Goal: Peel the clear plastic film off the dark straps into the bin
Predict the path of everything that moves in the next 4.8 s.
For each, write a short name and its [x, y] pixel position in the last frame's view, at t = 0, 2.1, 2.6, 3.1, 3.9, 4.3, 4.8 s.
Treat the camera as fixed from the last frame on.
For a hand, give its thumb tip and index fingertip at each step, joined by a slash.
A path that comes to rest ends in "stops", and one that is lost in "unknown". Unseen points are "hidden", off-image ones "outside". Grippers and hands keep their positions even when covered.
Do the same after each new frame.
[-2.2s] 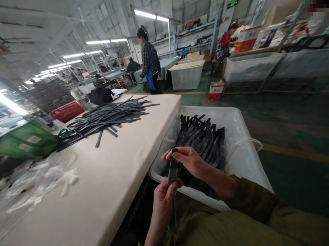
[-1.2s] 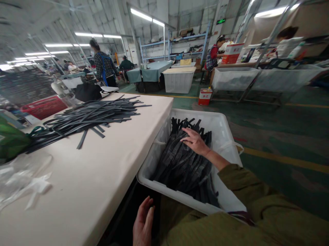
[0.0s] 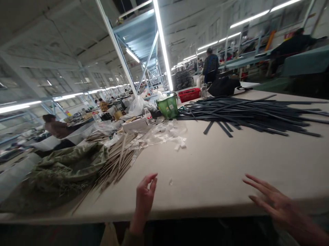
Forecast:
left hand: [155, 177]/[157, 173] [148, 140]/[144, 137] unknown
right hand: [250, 195]/[240, 180] [189, 152]/[187, 152] unknown

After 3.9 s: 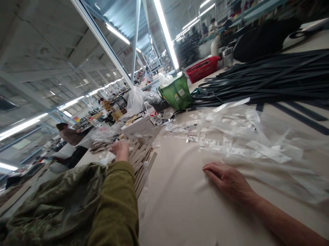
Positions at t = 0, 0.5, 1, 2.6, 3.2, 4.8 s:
left hand: [129, 143]/[126, 142] [177, 131]/[176, 129] [173, 102]/[171, 103] unknown

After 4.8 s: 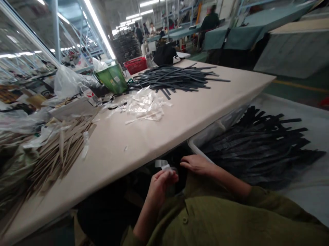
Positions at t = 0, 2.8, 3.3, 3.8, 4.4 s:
bunch of dark straps: hidden [171, 82] [206, 96] [220, 130] [215, 158]
right hand: [178, 164]/[184, 169] [168, 83]/[169, 80] [206, 99]/[203, 97] [235, 143]/[229, 140] [240, 176]/[229, 167]

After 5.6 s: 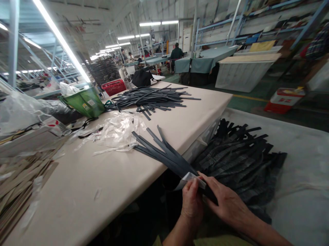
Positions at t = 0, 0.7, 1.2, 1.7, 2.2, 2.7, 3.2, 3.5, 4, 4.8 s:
clear plastic film sleeve: [187, 180] [185, 179] [185, 179] [185, 178] [185, 178] [185, 178] [187, 181] [190, 179] [165, 194] outside
bunch of dark straps: [193, 176] [185, 171] [180, 169] [179, 167] [177, 167] [175, 164] [175, 163] [174, 158] [169, 175] [157, 213]
left hand: [195, 179]/[200, 178] [192, 179]/[197, 179] [192, 180]/[197, 180] [191, 179]/[197, 180] [190, 179]/[195, 181] [191, 179]/[198, 179] [198, 179]/[202, 180] [199, 180]/[203, 181] [169, 195]/[174, 195] [112, 241]/[116, 242]
right hand: [208, 195]/[198, 175] [179, 159]/[180, 165] [174, 150]/[175, 155] [167, 142]/[166, 144] [160, 151]/[163, 152] [154, 139]/[156, 137] [153, 151]/[156, 144] [153, 147]/[156, 146] unknown

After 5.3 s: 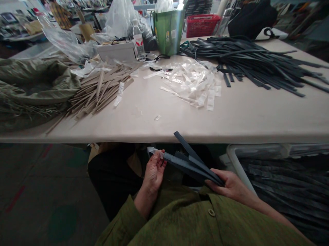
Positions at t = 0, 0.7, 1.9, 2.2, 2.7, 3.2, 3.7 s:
clear plastic film sleeve: [154, 152] [155, 153] [164, 159] [172, 162] [170, 163] stops
bunch of dark straps: [198, 169] [198, 169] [192, 168] [185, 159] [190, 163] [184, 161] [185, 162]
left hand: [158, 151]/[159, 152] [158, 151]/[159, 154] [170, 159]/[168, 160] [181, 164]/[180, 166] [172, 158]/[171, 162] [177, 161]/[176, 165] [177, 161]/[175, 163]
right hand: [205, 181]/[212, 186] [204, 180]/[212, 185] [202, 178]/[197, 173] [186, 167]/[189, 172] [198, 177]/[198, 177] [190, 173]/[194, 177] [195, 173]/[197, 176]

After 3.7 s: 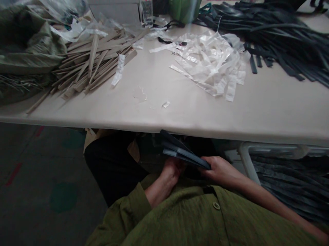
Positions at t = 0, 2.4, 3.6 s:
clear plastic film sleeve: [174, 153] [226, 195] [280, 162]
bunch of dark straps: [191, 156] hidden outside
left hand: [183, 154]/[179, 156] [165, 152]/[166, 151] [284, 172]/[267, 173]

